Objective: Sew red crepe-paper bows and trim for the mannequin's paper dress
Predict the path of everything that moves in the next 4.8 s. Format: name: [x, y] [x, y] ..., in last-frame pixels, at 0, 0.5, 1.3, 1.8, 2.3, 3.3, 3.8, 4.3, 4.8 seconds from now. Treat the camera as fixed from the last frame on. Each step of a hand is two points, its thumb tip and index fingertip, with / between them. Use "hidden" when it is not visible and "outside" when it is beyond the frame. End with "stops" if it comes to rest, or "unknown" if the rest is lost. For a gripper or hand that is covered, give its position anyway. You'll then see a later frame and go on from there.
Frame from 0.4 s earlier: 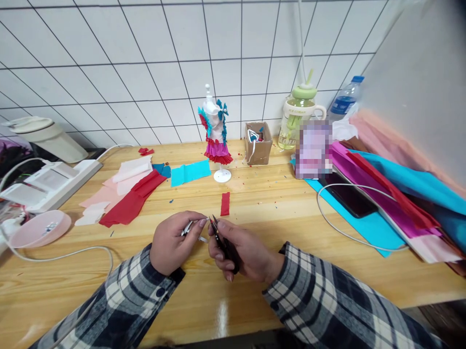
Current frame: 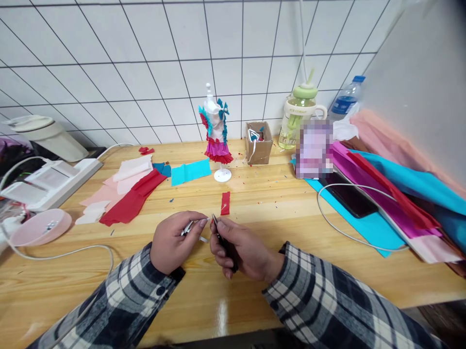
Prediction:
black thread snips: [226, 246] [227, 242] [222, 250] [224, 252] [226, 249] [236, 205] [257, 200] [266, 203] [266, 203]
thin white ribbon loop: [192, 229] [191, 232] [189, 229] [192, 231] [193, 233] [194, 221] [186, 196] [174, 197] [174, 197]
left hand: [204, 221]/[207, 221] [200, 222]/[205, 222] [197, 216]/[201, 216] [198, 217]/[201, 216] [200, 222]/[203, 220] [197, 208]/[192, 185] [194, 210]/[188, 190] [223, 207]/[228, 206] [226, 218]/[225, 208]
right hand: [216, 221]/[216, 233] [217, 222]/[213, 235] [214, 224]/[209, 238] [214, 225]/[208, 242] [217, 223]/[211, 238] [233, 207]/[230, 207] [252, 201]/[252, 192] [227, 214]/[228, 216] [248, 203]/[234, 196]

